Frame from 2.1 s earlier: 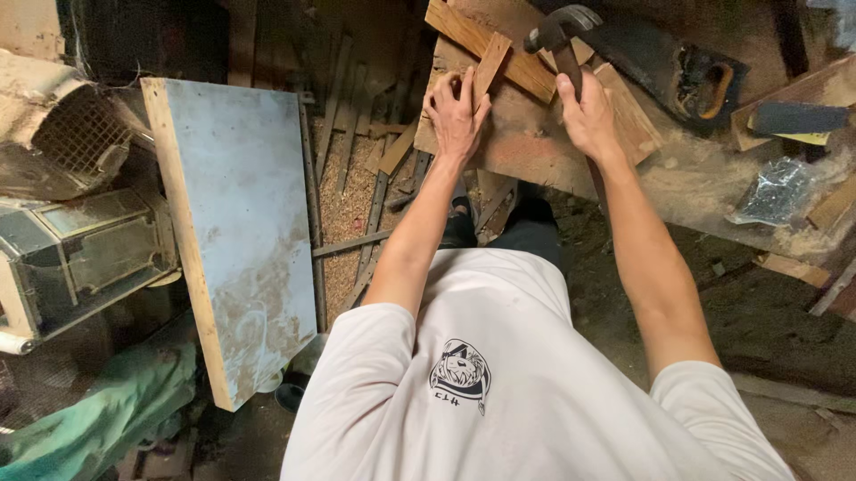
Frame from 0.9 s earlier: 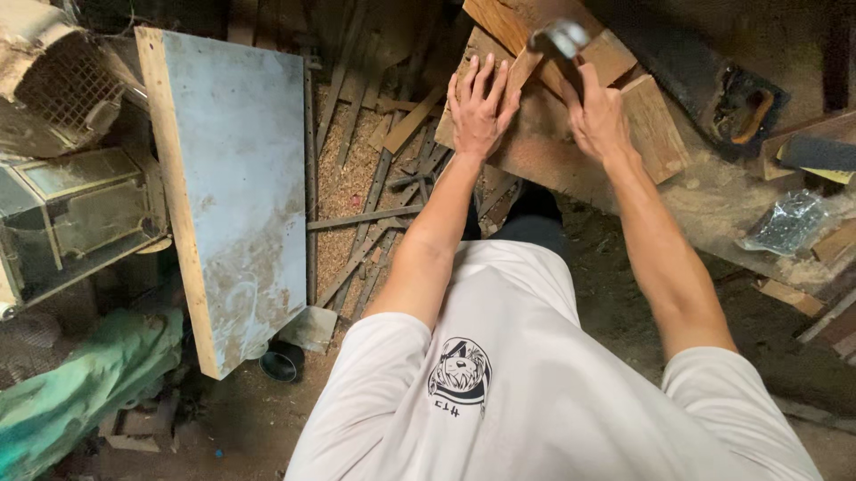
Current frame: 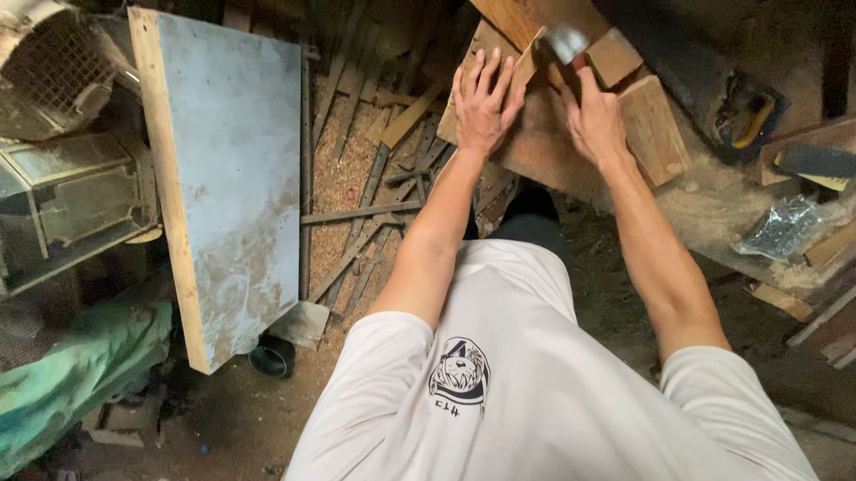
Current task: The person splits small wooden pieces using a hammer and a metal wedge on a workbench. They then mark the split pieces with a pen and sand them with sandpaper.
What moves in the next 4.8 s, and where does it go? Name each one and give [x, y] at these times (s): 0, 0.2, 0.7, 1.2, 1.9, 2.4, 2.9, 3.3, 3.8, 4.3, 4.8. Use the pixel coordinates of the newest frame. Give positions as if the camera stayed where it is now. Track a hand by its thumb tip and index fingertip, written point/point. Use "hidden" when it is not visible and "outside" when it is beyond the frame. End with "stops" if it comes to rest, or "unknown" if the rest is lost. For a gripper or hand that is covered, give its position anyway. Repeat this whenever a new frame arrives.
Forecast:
claw hammer with dark wooden handle: [568, 71] [591, 57] [576, 66] [563, 63] [578, 56] [570, 80] [688, 144] [798, 184] [839, 198] [839, 193] outside
T-shaped piece of joined wooden slats: [528, 56] [533, 54] [532, 54] [528, 59] [533, 48] [541, 52] [561, 59] [593, 78] [602, 84] stops
hand saw with black and orange handle: [695, 73] [695, 73] [695, 73] [695, 73] [695, 73] [695, 73] [695, 73] [695, 73] [695, 73] [738, 84] [778, 107]
left hand: [520, 88]/[509, 56] [520, 89]/[510, 56] [521, 87]/[509, 54] [522, 89]/[510, 56] [522, 84]/[510, 51] [526, 82]/[517, 47] [539, 85]/[528, 51] [606, 92]/[608, 62] [740, 190]/[770, 157] [756, 180]/[781, 156] [784, 68]/[809, 45]
right hand: [568, 86]/[574, 62] [580, 68]/[585, 55] [569, 78]/[575, 63] [562, 78]/[565, 72] [564, 78]/[571, 67] [562, 101]/[576, 92] [680, 164]/[687, 162] [775, 202]/[794, 195] [821, 208]/[834, 206] [823, 203]/[838, 199] [832, 180]/[846, 178]

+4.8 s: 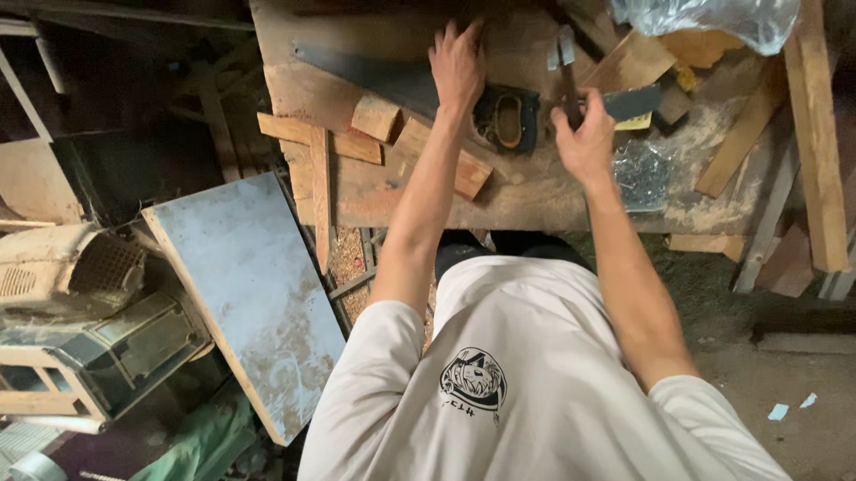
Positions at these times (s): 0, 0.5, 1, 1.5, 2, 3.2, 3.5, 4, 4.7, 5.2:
claw hammer with dark wooden handle: [568, 86] [564, 82] [565, 75] [565, 81] [551, 79] [400, 127] [376, 132] [389, 130] [396, 126] [395, 124]
T-shaped piece of joined wooden slats: [320, 152] [320, 152] [320, 152] [320, 152] [320, 152] [295, 153] [292, 141] [346, 138] stops
left hand: [478, 43]/[477, 18] [479, 28]/[472, 12] [469, 40]/[462, 21] [469, 41]/[457, 26] [443, 46]/[430, 34] [304, 177]/[287, 157] [288, 165]/[295, 144] [332, 153]/[339, 141] [315, 147]/[309, 143] [326, 127]/[320, 128]
right hand: [557, 110]/[573, 100] [550, 101]/[568, 87] [547, 100]/[563, 88] [546, 107]/[560, 99] [532, 108]/[547, 99] [386, 150]/[399, 144] [364, 154]/[376, 143] [377, 155]/[391, 142] [385, 149]/[398, 139] [380, 144]/[393, 133]

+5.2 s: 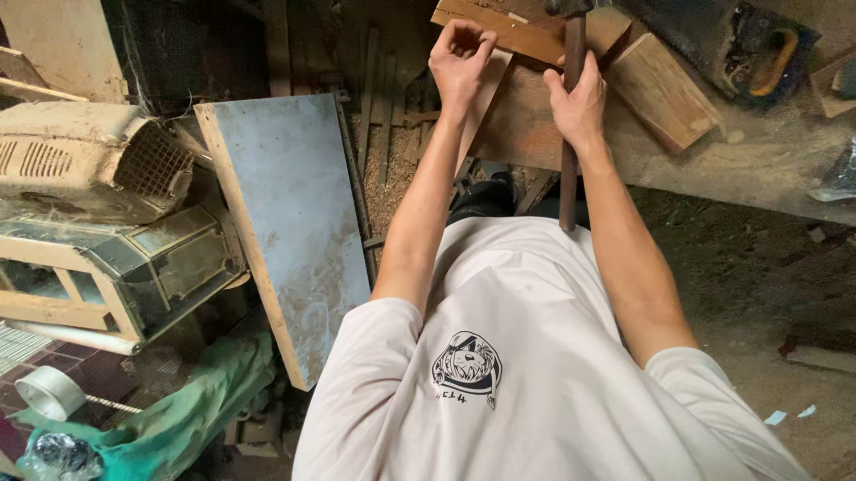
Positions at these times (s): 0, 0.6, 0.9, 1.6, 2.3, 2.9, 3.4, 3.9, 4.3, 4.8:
claw hammer with dark wooden handle: [575, 51] [578, 48] [578, 47] [562, 48] [570, 42] [589, 40] [590, 51] [585, 52] [572, 61] [545, 63]
T-shaped piece of joined wooden slats: [502, 48] [514, 48] stops
left hand: [489, 32]/[481, 32] [517, 50]/[516, 35] [517, 49]/[517, 34] [516, 43]/[520, 15] [518, 53]/[498, 14] [509, 46]/[508, 35] [514, 44]/[513, 32] [514, 46]/[513, 31] stops
right hand: [547, 71]/[564, 61] [550, 69]/[567, 57] [552, 69]/[567, 61] [542, 65]/[554, 64] [535, 50]/[554, 42] [559, 46]/[571, 49] [558, 70]/[577, 59] [556, 75]/[570, 64] [556, 71]/[563, 76] [541, 81]/[557, 68]

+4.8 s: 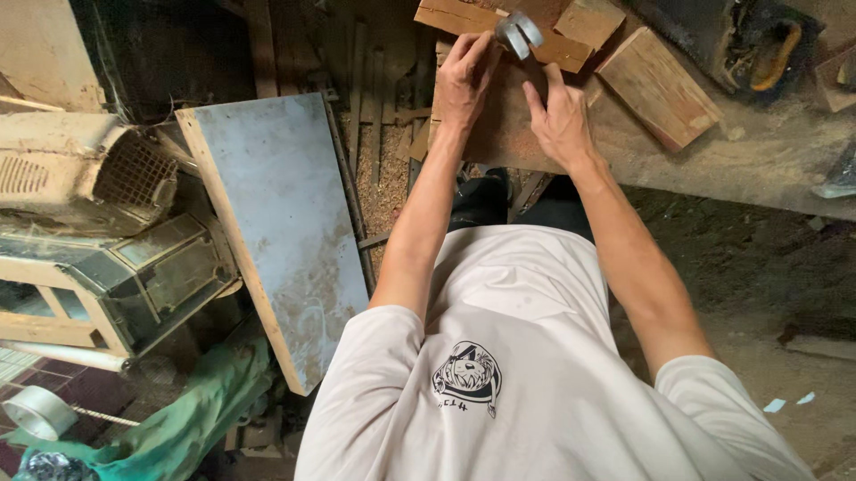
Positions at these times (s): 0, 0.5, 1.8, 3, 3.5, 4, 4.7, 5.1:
claw hammer with dark wooden handle: [530, 64] [521, 69] [514, 82] [512, 89] [498, 89] [499, 82] [485, 99] [482, 100]
T-shaped piece of joined wooden slats: [500, 44] [489, 45] [472, 57] [468, 62] [464, 65] [460, 63] [458, 72] [456, 71]
left hand: [496, 51]/[490, 32] [487, 53]/[484, 34] [465, 91]/[448, 69] [460, 97]/[450, 83] [459, 100]/[448, 84] stops
right hand: [526, 82]/[542, 68] [517, 88]/[528, 81] [508, 99]/[521, 90] [511, 118]/[519, 114] [500, 116]/[508, 107] [499, 112]/[510, 104] [490, 125]/[497, 116] [488, 126]/[495, 119]

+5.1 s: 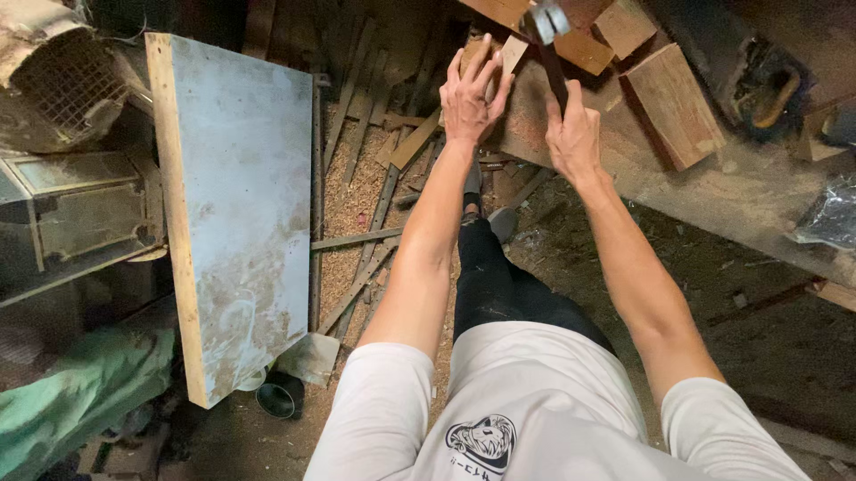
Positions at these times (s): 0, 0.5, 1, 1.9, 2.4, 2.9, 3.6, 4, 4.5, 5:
claw hammer with dark wooden handle: [552, 64] [581, 59] [556, 68] [561, 47] [580, 47] [595, 29] outside outside outside [579, 36]
T-shaped piece of joined wooden slats: [522, 33] [526, 32] [522, 29] [521, 25] [523, 24] [524, 31] [532, 19] stops
left hand: [509, 76]/[500, 54] [512, 75]/[502, 52] [510, 72]/[499, 49] [508, 70]/[497, 45] [510, 70]/[499, 44] [526, 63]/[499, 54] [539, 40]/outside [539, 41]/outside [539, 42]/outside [546, 30]/outside
right hand: [552, 94]/[557, 90] [568, 92]/[564, 94] [542, 93]/[544, 94] [542, 85]/[544, 79] [560, 85]/[557, 92] [578, 52]/[604, 44] [540, 15]/outside [536, 14]/outside [539, 15]/outside [578, 59]/[584, 48]

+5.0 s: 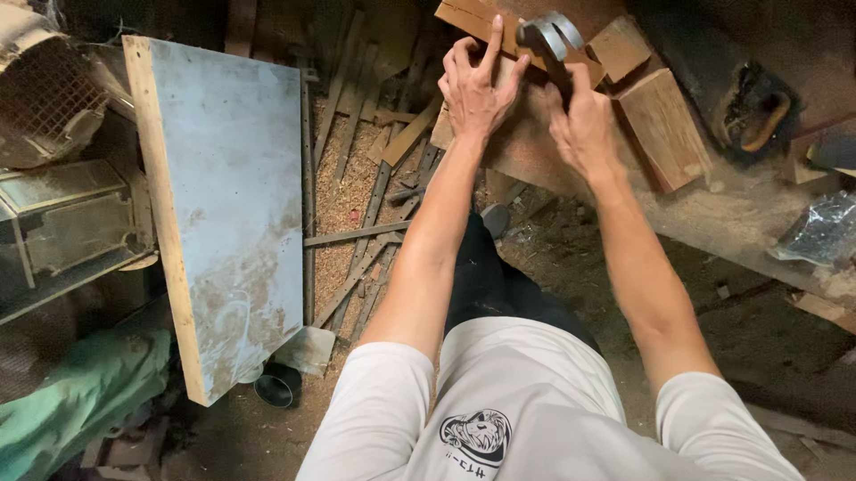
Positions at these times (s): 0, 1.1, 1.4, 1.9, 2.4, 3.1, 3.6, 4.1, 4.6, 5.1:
claw hammer with dark wooden handle: [558, 69] [553, 79] [553, 78] [551, 91] [550, 99] [547, 88] [550, 90] [537, 85] [535, 83] [555, 91]
right hand: [556, 93]/[563, 80] [546, 90]/[548, 73] [544, 90]/[551, 81] [544, 102]/[550, 77] [533, 114]/[548, 90] [533, 102]/[543, 86] [532, 95]/[550, 72] [526, 100]/[544, 84] [528, 109]/[537, 95] [538, 107]/[553, 89]

